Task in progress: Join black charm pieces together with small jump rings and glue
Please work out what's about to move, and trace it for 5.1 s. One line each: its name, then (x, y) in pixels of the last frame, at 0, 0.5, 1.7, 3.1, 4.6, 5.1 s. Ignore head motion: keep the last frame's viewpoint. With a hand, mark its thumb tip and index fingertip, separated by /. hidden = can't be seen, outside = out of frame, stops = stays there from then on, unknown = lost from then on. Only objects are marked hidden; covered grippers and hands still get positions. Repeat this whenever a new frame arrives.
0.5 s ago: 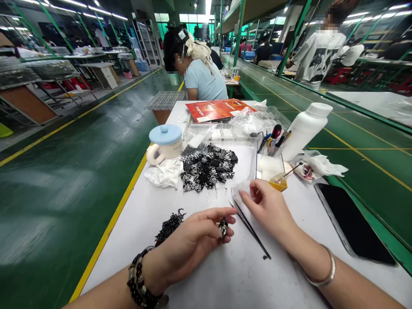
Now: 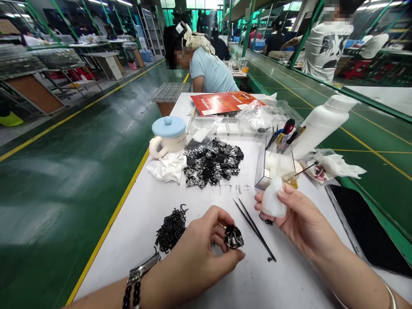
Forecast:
black and silver charm piece: (234, 237) (240, 244) (243, 249) (263, 301) (246, 254) (248, 256)
small translucent glue bottle: (274, 199) (333, 254) (312, 252) (247, 187) stops
left hand: (242, 254)/(236, 225) (248, 260)/(240, 234) (251, 265)/(242, 242) outside/(265, 288) (249, 274)/(244, 241) (249, 274)/(251, 240)
right hand: (276, 191)/(270, 191) (332, 257)/(319, 241) (308, 254)/(304, 246) (249, 194)/(254, 182) (249, 219)/(244, 215) (250, 222)/(246, 217)

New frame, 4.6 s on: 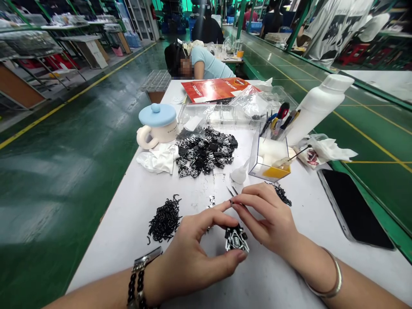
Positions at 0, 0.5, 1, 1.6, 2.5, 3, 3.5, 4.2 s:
black and silver charm piece: (236, 239) (239, 241) (231, 225) (233, 226) (234, 228) (234, 228) (234, 228) (236, 232)
small black hook-shaped ring: (232, 203) (234, 205) (238, 220) (236, 219) (240, 224) (240, 224) (241, 225) hidden
left hand: (239, 258)/(235, 227) (239, 258)/(241, 226) (232, 238)/(241, 211) (237, 240)/(234, 214) (237, 241)/(236, 218) (237, 241)/(236, 218) (237, 241)/(236, 218) (236, 244)/(239, 222)
right hand: (240, 206)/(235, 202) (241, 208)/(237, 204) (240, 225)/(237, 220) (237, 221)/(235, 222) (244, 226)/(246, 231) (247, 225)/(246, 230) (247, 227)/(247, 232) (248, 232)/(250, 236)

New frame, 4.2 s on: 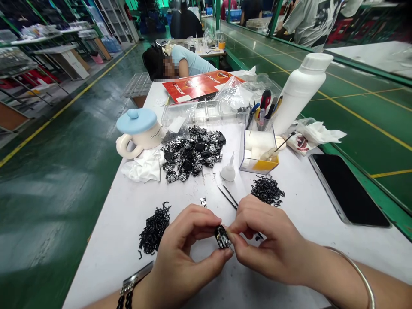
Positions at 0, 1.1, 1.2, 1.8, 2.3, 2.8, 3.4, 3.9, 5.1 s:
black and silver charm piece: (223, 238) (224, 238) (224, 237) (224, 240) (223, 237) (222, 233) (216, 217) (219, 216) (215, 222)
left hand: (226, 249)/(224, 227) (229, 255)/(224, 228) (228, 255)/(224, 229) (231, 259)/(223, 231) (230, 255)/(218, 228) (229, 251)/(218, 224) (219, 226)/(214, 208) (219, 227)/(217, 208) (216, 226)/(216, 212)
right hand: (236, 235)/(237, 240) (228, 244)/(228, 237) (229, 242)/(228, 235) (228, 241)/(229, 241) (238, 237)/(231, 239) (239, 238)/(229, 240) (238, 237)/(222, 224) (237, 235)/(220, 226) (244, 209)/(228, 213)

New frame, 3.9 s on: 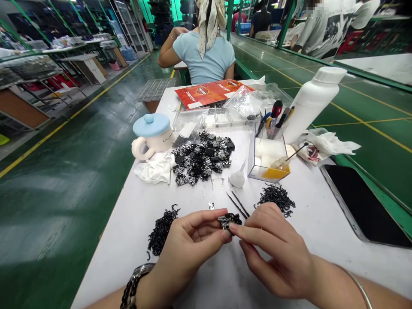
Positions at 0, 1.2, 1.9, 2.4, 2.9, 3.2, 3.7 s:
black tweezers: (240, 207) (240, 207) (305, 245) (298, 246) (295, 248) (296, 248) (293, 243)
right hand: (248, 243)/(232, 232) (253, 217)/(237, 220) (274, 238)/(289, 241) (266, 237)/(281, 242) (269, 241)/(285, 247) (270, 240)/(286, 247) (268, 237)/(283, 242)

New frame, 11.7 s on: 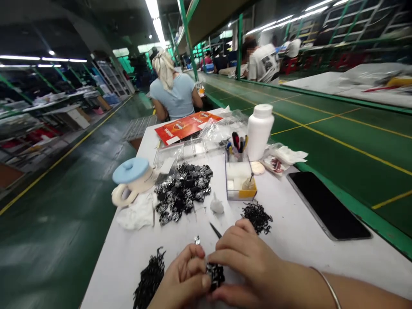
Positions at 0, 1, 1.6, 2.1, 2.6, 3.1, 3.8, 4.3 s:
black and silver charm piece: (215, 275) (213, 288) (211, 307) hidden hidden hidden outside outside
small black hook-shaped ring: hidden hidden hidden hidden hidden hidden (233, 251) (219, 297)
right hand: (215, 294)/(213, 263) outside/(208, 273) outside/(205, 284) (168, 266)/(162, 269) (168, 260)/(169, 261) (167, 263)/(165, 268) (231, 255)/(235, 253) (228, 292)/(223, 303)

